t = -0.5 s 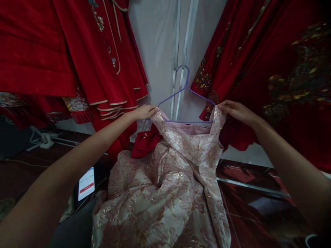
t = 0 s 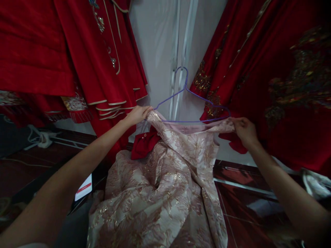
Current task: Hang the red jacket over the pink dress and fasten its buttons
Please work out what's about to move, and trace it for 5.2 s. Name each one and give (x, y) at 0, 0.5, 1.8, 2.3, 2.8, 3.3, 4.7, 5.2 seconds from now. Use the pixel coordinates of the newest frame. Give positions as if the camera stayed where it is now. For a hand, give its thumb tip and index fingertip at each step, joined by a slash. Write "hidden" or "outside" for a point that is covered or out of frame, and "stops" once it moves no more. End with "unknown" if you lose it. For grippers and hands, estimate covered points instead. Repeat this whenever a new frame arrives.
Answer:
red jacket with ornate buttons: (145, 144) (145, 144) (145, 144) (145, 144) (145, 144) (145, 144) (139, 132) (158, 130)
pink brocade dress: (168, 186) (169, 190) (171, 186) (166, 178) (167, 181) (169, 182) (171, 182) (170, 188)
left hand: (151, 111)/(151, 112) (167, 127)/(167, 126) (189, 130)/(193, 129) (147, 112)/(148, 116) (143, 114)/(143, 120) (140, 116)/(140, 123) (145, 109)/(147, 112) (177, 95)/(175, 100)
right hand: (232, 120)/(233, 121) (212, 125)/(211, 125) (213, 100)/(212, 101) (212, 101)/(215, 106) (213, 101)/(215, 106) (214, 101)/(216, 105) (212, 101)/(214, 106) (207, 100)/(211, 108)

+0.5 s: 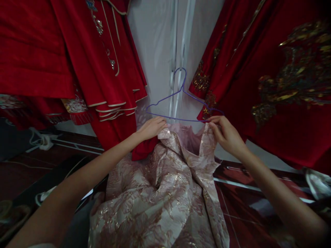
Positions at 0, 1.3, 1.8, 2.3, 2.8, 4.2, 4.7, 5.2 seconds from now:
red jacket with ornate buttons: (145, 147) (145, 147) (145, 147) (145, 147) (145, 147) (139, 133) (156, 130) (150, 124)
pink brocade dress: (168, 189) (171, 186) (166, 178) (167, 180) (169, 182) (170, 181) (169, 187) (157, 194)
left hand: (167, 127)/(166, 127) (189, 130)/(193, 129) (147, 113)/(148, 117) (143, 115)/(143, 120) (140, 117)/(140, 123) (144, 109)/(146, 112) (176, 95)/(174, 100) (162, 100)/(163, 106)
right hand: (211, 124)/(210, 125) (212, 99)/(211, 100) (212, 100)/(214, 105) (212, 100)/(214, 105) (213, 100)/(215, 104) (211, 100)/(213, 105) (206, 99)/(210, 107) unknown

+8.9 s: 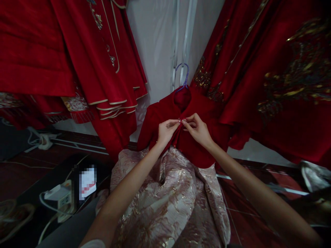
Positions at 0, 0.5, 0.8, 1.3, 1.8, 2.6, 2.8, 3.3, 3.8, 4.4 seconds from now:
left hand: (180, 124)/(180, 122) (183, 122)/(182, 120) (183, 123)/(183, 121) (184, 121)/(185, 120) (178, 128)/(181, 128) (158, 128)/(159, 129) (160, 129)/(161, 130) (164, 132)/(164, 130) (164, 133)/(164, 131) (165, 151)/(162, 146)
right hand: (184, 123)/(187, 122) (185, 121)/(186, 120) (185, 122)/(187, 120) (186, 123)/(187, 116) (194, 139)/(194, 132) (181, 147)/(183, 142) (178, 143)/(175, 139) (168, 133)/(167, 131) (167, 131)/(166, 130) (184, 144)/(183, 142)

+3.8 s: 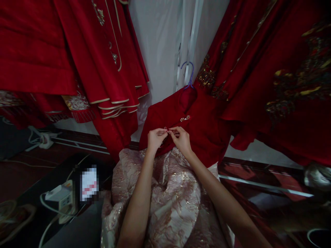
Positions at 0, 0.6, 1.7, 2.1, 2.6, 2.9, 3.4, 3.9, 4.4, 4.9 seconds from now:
left hand: (168, 133)/(167, 131) (168, 152)/(165, 146) (174, 151)/(175, 147) (176, 152)/(175, 149) (178, 152)/(176, 148) (178, 152)/(177, 147) (176, 151)/(178, 150) (179, 151)/(178, 149) (177, 152)/(177, 148) (179, 152)/(178, 148)
right hand: (171, 131)/(169, 130) (188, 144)/(187, 143) (184, 151)/(185, 148) (180, 149)/(180, 147) (182, 146)/(181, 144) (186, 145)/(185, 144) (180, 149)/(179, 147) (181, 148)/(179, 147) (180, 149)/(180, 146) (186, 147)/(186, 146)

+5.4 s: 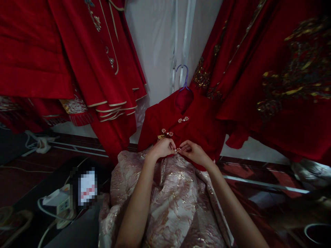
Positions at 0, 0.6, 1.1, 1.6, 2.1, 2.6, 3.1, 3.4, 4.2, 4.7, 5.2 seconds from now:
red jacket with ornate buttons: (182, 130) (183, 128) (183, 128) (185, 129) (187, 128) (186, 111) (151, 142) stops
pink brocade dress: (167, 200) (167, 200) (167, 200) (167, 200) (167, 200) (167, 200) (173, 183) (172, 183) stops
left hand: (178, 153)/(175, 149) (168, 135)/(168, 137) (168, 132)/(169, 134) (188, 122)/(186, 121) (184, 120)/(182, 121) (161, 112)/(161, 109) (154, 107)/(153, 113) (154, 109)/(155, 111) (169, 123)/(168, 125) (179, 130)/(177, 133) (182, 130)/(181, 133)
right hand: (179, 151)/(180, 148) (187, 154)/(183, 152) (184, 156)/(181, 155) (202, 163)/(200, 164) (191, 117)/(187, 113) (205, 102)/(210, 105) (220, 101)/(217, 105) (220, 103)/(217, 104) (217, 115)/(216, 113) (246, 114)/(244, 111) (237, 106)/(236, 104)

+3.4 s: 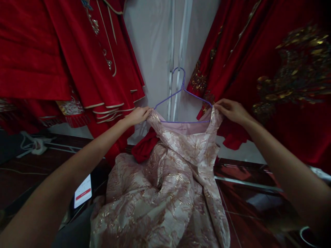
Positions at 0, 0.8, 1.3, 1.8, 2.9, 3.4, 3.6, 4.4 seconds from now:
pink brocade dress: (168, 186) (167, 189) (166, 188) (168, 188) (167, 180) (166, 182) (166, 181) (168, 178)
left hand: (151, 111)/(152, 113) (165, 126)/(165, 128) (175, 132)/(174, 135) (179, 133)/(178, 135) (141, 120)/(143, 122) (146, 111)/(148, 112) (154, 107)/(155, 108) (150, 138)/(147, 136)
right hand: (215, 106)/(214, 106) (212, 118)/(212, 116) (241, 117)/(240, 114) (232, 109)/(231, 107) (213, 102)/(214, 106) stops

